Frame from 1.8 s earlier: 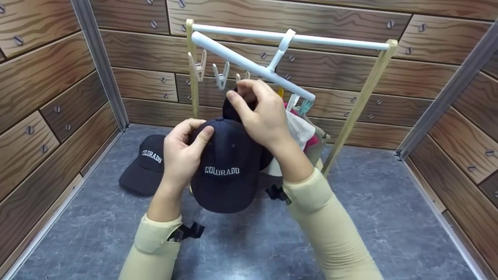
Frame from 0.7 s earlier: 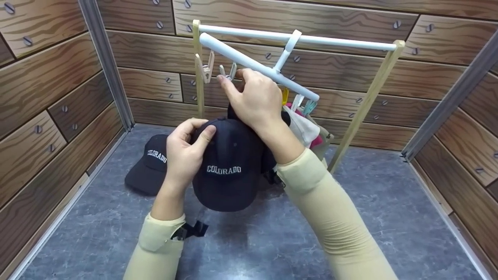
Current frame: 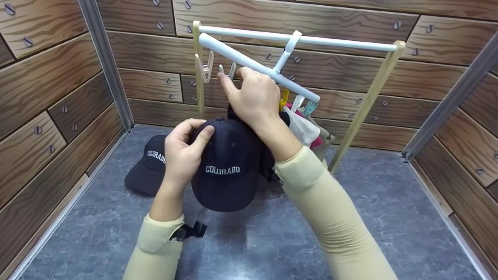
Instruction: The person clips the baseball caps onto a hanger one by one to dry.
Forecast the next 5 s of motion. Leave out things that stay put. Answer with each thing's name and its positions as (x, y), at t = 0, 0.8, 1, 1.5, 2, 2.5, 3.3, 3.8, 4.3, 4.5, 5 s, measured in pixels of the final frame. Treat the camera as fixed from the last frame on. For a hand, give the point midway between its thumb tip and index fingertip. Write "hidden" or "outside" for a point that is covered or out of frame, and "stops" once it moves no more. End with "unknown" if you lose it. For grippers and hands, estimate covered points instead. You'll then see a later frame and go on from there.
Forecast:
navy COLORADO baseball cap: (225, 164) (225, 164) (225, 165) (225, 166) (228, 167) (236, 167) (245, 160) (249, 159) (251, 161) (252, 161) (258, 158)
pale blue hanger with clips: (266, 72) (270, 75) (271, 75) (271, 74) (273, 77) (275, 77) (275, 76) (276, 77) (277, 78) stops
left hand: (221, 131) (221, 132) (222, 132) (223, 133) (227, 134) (237, 137) (245, 127) (249, 126) (252, 124) (253, 123) (254, 121)
right hand: (236, 84) (246, 93) (249, 94) (250, 91) (254, 97) (263, 99) (267, 99) (271, 101) (273, 103) (274, 103) (278, 105)

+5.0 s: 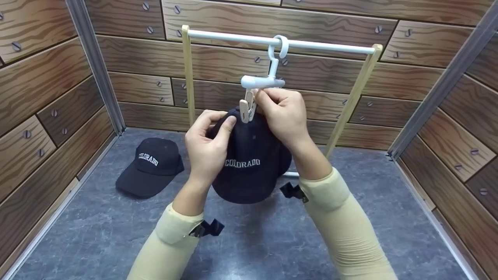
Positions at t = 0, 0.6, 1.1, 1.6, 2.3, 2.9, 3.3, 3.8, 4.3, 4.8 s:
navy COLORADO baseball cap: (245, 157) (249, 158) (255, 160) (261, 159) (262, 162) (257, 159) (247, 152) stops
pale blue hanger with clips: (265, 82) (266, 83) (269, 85) (273, 89) (270, 83) stops
left hand: (242, 121) (246, 124) (250, 129) (252, 137) (242, 149) (228, 153) (219, 154) (202, 150) (184, 147) (170, 148)
right hand: (265, 106) (263, 106) (271, 110) (285, 117) (292, 140) (279, 160) (263, 173) (239, 183) (219, 188) (201, 186)

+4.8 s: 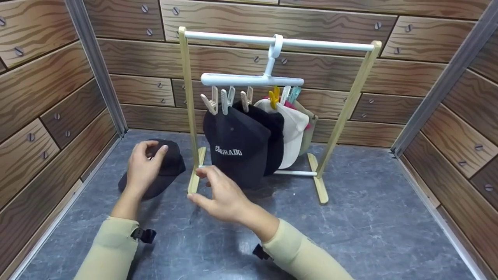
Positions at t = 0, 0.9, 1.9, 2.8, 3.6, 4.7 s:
navy COLORADO baseball cap: (160, 170) (156, 168) (154, 165) (157, 165) (157, 169) (154, 185)
left hand: (171, 149) (164, 145) (159, 146) (163, 150) (163, 153) (166, 158)
right hand: (202, 186) (188, 173) (184, 169) (183, 167) (185, 166) (180, 173)

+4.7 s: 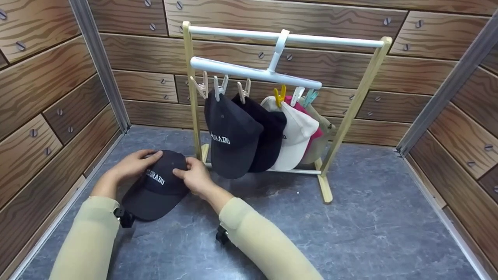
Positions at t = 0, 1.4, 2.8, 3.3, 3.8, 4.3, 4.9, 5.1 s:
navy COLORADO baseball cap: (158, 185) (171, 181) (187, 178) (194, 180) (201, 179) (209, 179) stops
left hand: (169, 155) (170, 149) (182, 151) (190, 152) (196, 151) (204, 150) (207, 148) (208, 148)
right hand: (183, 171) (185, 159) (206, 158) (213, 158) (220, 158) (228, 156) (229, 155) (231, 154)

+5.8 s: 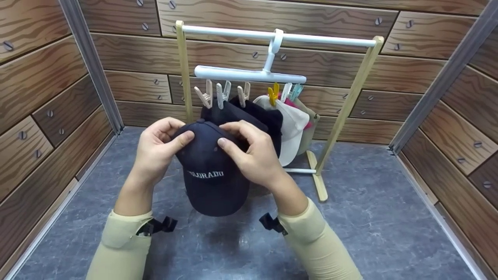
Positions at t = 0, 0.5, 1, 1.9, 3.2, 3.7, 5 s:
navy COLORADO baseball cap: (212, 169) (209, 165) (208, 162) (202, 163) (198, 163) (200, 164) (205, 170)
left hand: (202, 138) (200, 130) (197, 128) (190, 131) (187, 132) (187, 132) (193, 137)
right hand: (227, 138) (225, 131) (223, 125) (205, 91) (203, 91) (202, 88) (221, 103)

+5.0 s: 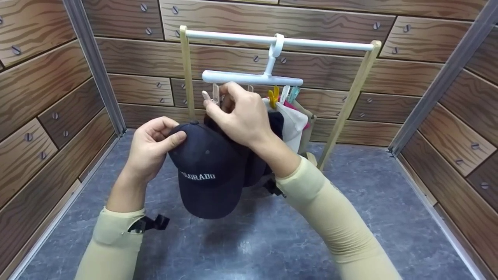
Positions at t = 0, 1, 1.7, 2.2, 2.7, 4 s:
navy COLORADO baseball cap: (207, 170) (216, 174) (220, 172) (227, 169) (229, 167) (237, 164)
left hand: (195, 138) (206, 141) (210, 140) (217, 139) (219, 134) (225, 134)
right hand: (222, 105) (232, 115) (233, 113) (237, 114) (239, 114) (242, 116)

